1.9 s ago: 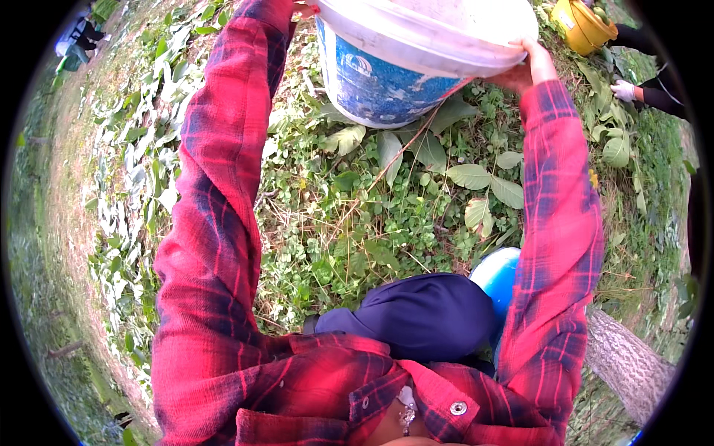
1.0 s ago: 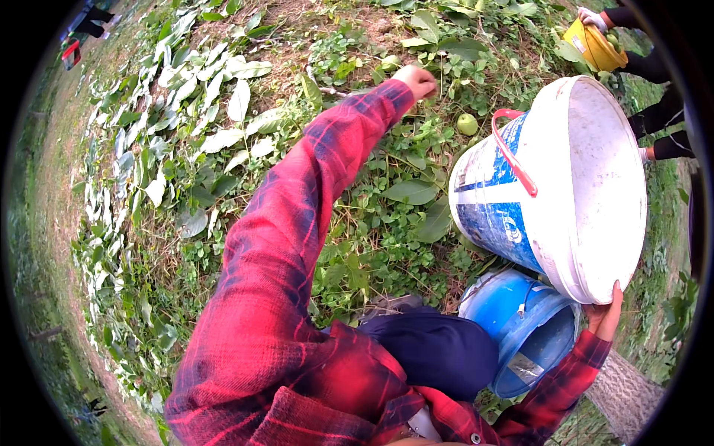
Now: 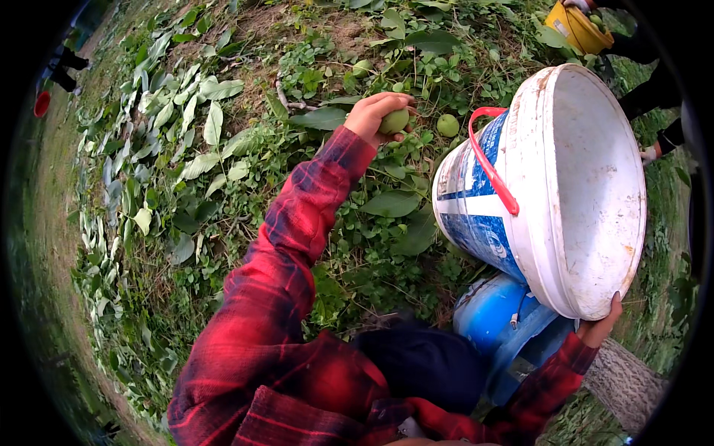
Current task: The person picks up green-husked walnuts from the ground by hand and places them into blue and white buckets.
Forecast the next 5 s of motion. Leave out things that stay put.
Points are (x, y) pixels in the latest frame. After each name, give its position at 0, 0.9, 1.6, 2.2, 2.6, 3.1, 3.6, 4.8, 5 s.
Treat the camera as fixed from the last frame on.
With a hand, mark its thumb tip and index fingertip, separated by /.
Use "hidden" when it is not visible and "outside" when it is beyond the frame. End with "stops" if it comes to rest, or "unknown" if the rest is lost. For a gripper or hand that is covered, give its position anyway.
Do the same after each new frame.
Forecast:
white bucket with red handle: (544, 192) (545, 213) (547, 187) stops
green walnut: (447, 126) (439, 116) (476, 346) hidden hidden hidden hidden hidden hidden
green walnut: hidden hidden hidden hidden (364, 62) (642, 208) hidden hidden hidden
left hand: (397, 94)/(410, 97) (445, 126)/(441, 105) (466, 354)/(523, 246) (368, 68)/(374, 60) (374, 64)/(354, 53) (625, 231)/(637, 188) (396, 45)/(407, 24) unknown
right hand: (619, 294)/(608, 278) (618, 322)/(614, 300) (480, 351)/(490, 348) (586, 359)/(597, 348) (594, 353)/(602, 343) (571, 388)/(579, 379) outside outside outside

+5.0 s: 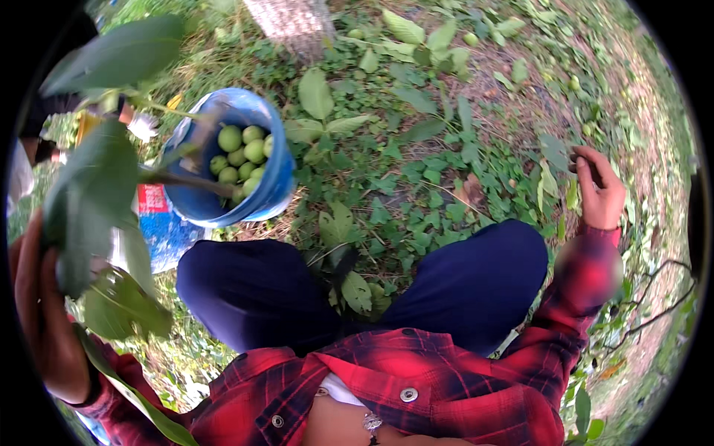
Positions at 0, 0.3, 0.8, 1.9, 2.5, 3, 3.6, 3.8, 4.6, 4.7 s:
leafy walnut twig: (117, 178) (380, 139) (525, 167) (552, 277) (519, 338) (522, 318) (525, 294) stops
green walnut: hidden hidden hidden hidden (538, 205) (532, 200) (520, 233) (526, 240) (533, 224) (525, 216)
blemished green walnut: hidden hidden (558, 283) (558, 283) (558, 283) (558, 283) (557, 282) (556, 282) (533, 226) (526, 214)
left hand: (45, 274)/(42, 222) (439, 160)/(440, 157) (477, 219)/(502, 212) (384, 212)/(386, 212) (375, 213)/(379, 211) (401, 221)/(403, 218) (533, 225)/(528, 236) (539, 238)/(531, 244) (547, 214)/(537, 223) (540, 205)/(531, 211)
right hand: (572, 150)/(569, 137) (532, 145)/(526, 129) (545, 145)/(541, 139) (548, 284)/(557, 272) (509, 367)/(508, 357) (529, 208)/(536, 202) (567, 265)/(571, 264) (552, 280)/(559, 281) (568, 252)/(571, 253) (570, 248)/(575, 247)

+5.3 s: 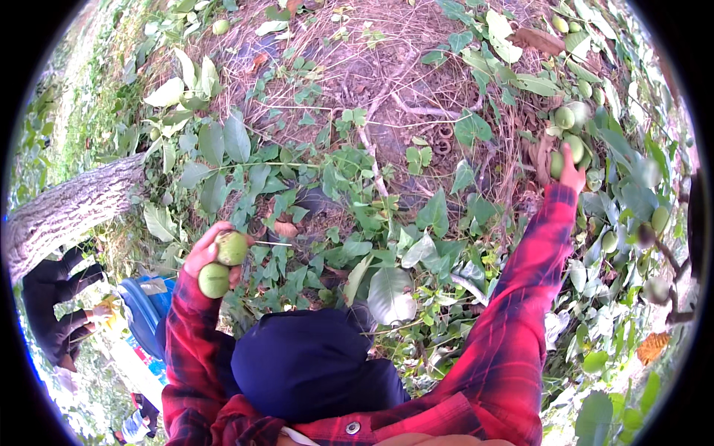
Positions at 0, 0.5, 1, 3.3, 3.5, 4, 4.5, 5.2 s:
blue bucket: (147, 312) (147, 312) (147, 312) (264, 73) (251, 81) (240, 77) (232, 78) (361, 81)
green walnut: (214, 280) (142, 368) hidden hidden hidden hidden hidden hidden
blemished green walnut: (231, 248) (126, 343) hidden hidden hidden hidden hidden hidden
green walnut: (557, 165) (240, 319) hidden hidden hidden hidden hidden hidden
green walnut: (572, 148) (222, 251) (124, 287) hidden hidden hidden hidden hidden
green walnut: hidden hidden hidden hidden hidden (146, 145) (146, 145) (169, 129)
left hand: (210, 243)/(229, 222) (116, 362)/(112, 341) (151, 347)/(146, 354) (218, 321)/(214, 314) (216, 296)/(212, 284) (232, 267)/(239, 251) (202, 74)/(207, 61) (171, 132)/(166, 128)
right hand: (573, 149)/(577, 151) (241, 280)/(235, 207) (110, 288)/(111, 277) (340, 40)/(374, 28) (328, 53)/(364, 38) (327, 85)/(358, 61) (359, 106)/(390, 73) (443, 100)/(466, 95)

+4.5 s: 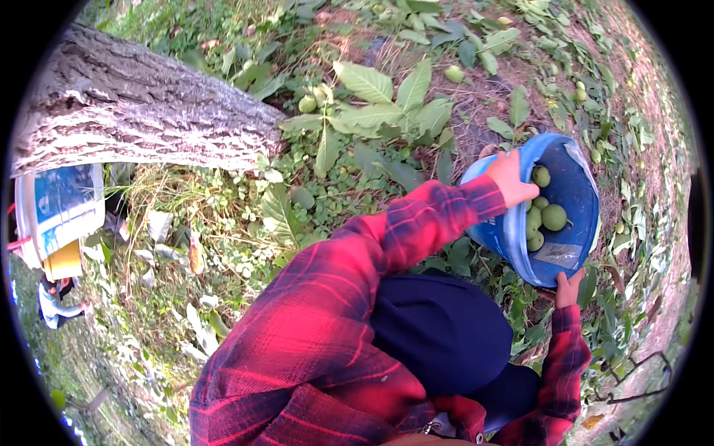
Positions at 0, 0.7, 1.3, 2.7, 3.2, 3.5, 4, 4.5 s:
blue bucket: (535, 210) (534, 226) (528, 226) (478, 112) (403, 81) (357, 76) (385, 85) (401, 75)
green walnut: (308, 104) (309, 97) (528, 276) hidden hidden hidden hidden hidden
green walnut: (454, 74) (454, 74) (454, 74) (527, 114) (444, 63) hidden hidden hidden
green walnut: hidden hidden hidden hidden hidden (584, 294) (591, 269) (600, 225)
left hand: (534, 191)/(512, 156) (315, 106)/(310, 95) (541, 108)/(548, 73) (441, 61)/(440, 58) (357, 47)/(358, 44) (326, 45)/(309, 40) (364, 56)/(345, 48) (358, 48)/(347, 45)
right hand: (558, 274)/(572, 261) (575, 282)/(581, 282) (570, 279)/(575, 279) (572, 143)/(567, 142) (581, 240)/(586, 237) (582, 298)/(591, 296) (573, 305)/(582, 308) (608, 237)/(602, 215)

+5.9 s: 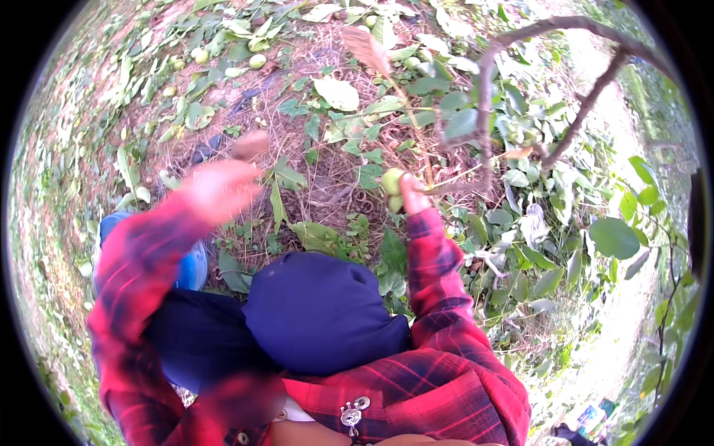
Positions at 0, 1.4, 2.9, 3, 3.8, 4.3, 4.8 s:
green walnut: (394, 181) (285, 209) (349, 216) (347, 212) (356, 214) (369, 218) (381, 223)
left hand: (249, 196)/(257, 172) (295, 222)/(295, 218) (366, 228)/(367, 210) (367, 225)/(367, 205) (371, 229)/(376, 208) (379, 230)/(387, 207) (389, 244)/(395, 220)
right hand: (404, 172)/(387, 176) (579, 124)/(603, 123) (435, 130)/(439, 124) (407, 140)/(417, 132) (422, 127)/(423, 122) (387, 147)/(383, 123) (461, 120)/(476, 124)

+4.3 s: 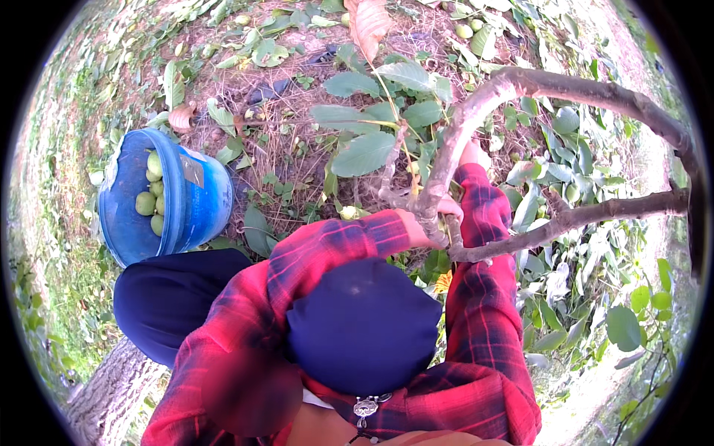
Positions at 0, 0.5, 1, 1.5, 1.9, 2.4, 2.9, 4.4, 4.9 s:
green walnut: (435, 230) (445, 239) (455, 248) (451, 249) hidden hidden hidden (329, 190) (309, 174)
green walnut: hidden hidden hidden hidden hidden hidden (462, 108) hidden (484, 123)
left hand: (440, 245)/(457, 226) (444, 263)/(458, 241) (456, 264)/(479, 233) (452, 268)/(472, 236) (436, 231)/(453, 187) (406, 220)/(405, 213) (357, 184)/(357, 182) (340, 178)/(341, 180) (317, 157)/(321, 161)
right hand: (459, 157)/(463, 132) (537, 161)/(548, 170) (475, 165)/(473, 152) (450, 172)/(452, 158) (522, 190)/(522, 167) (447, 187)/(448, 176) (550, 238)/(569, 221) (461, 137)/(468, 133) (488, 129)/(503, 118)

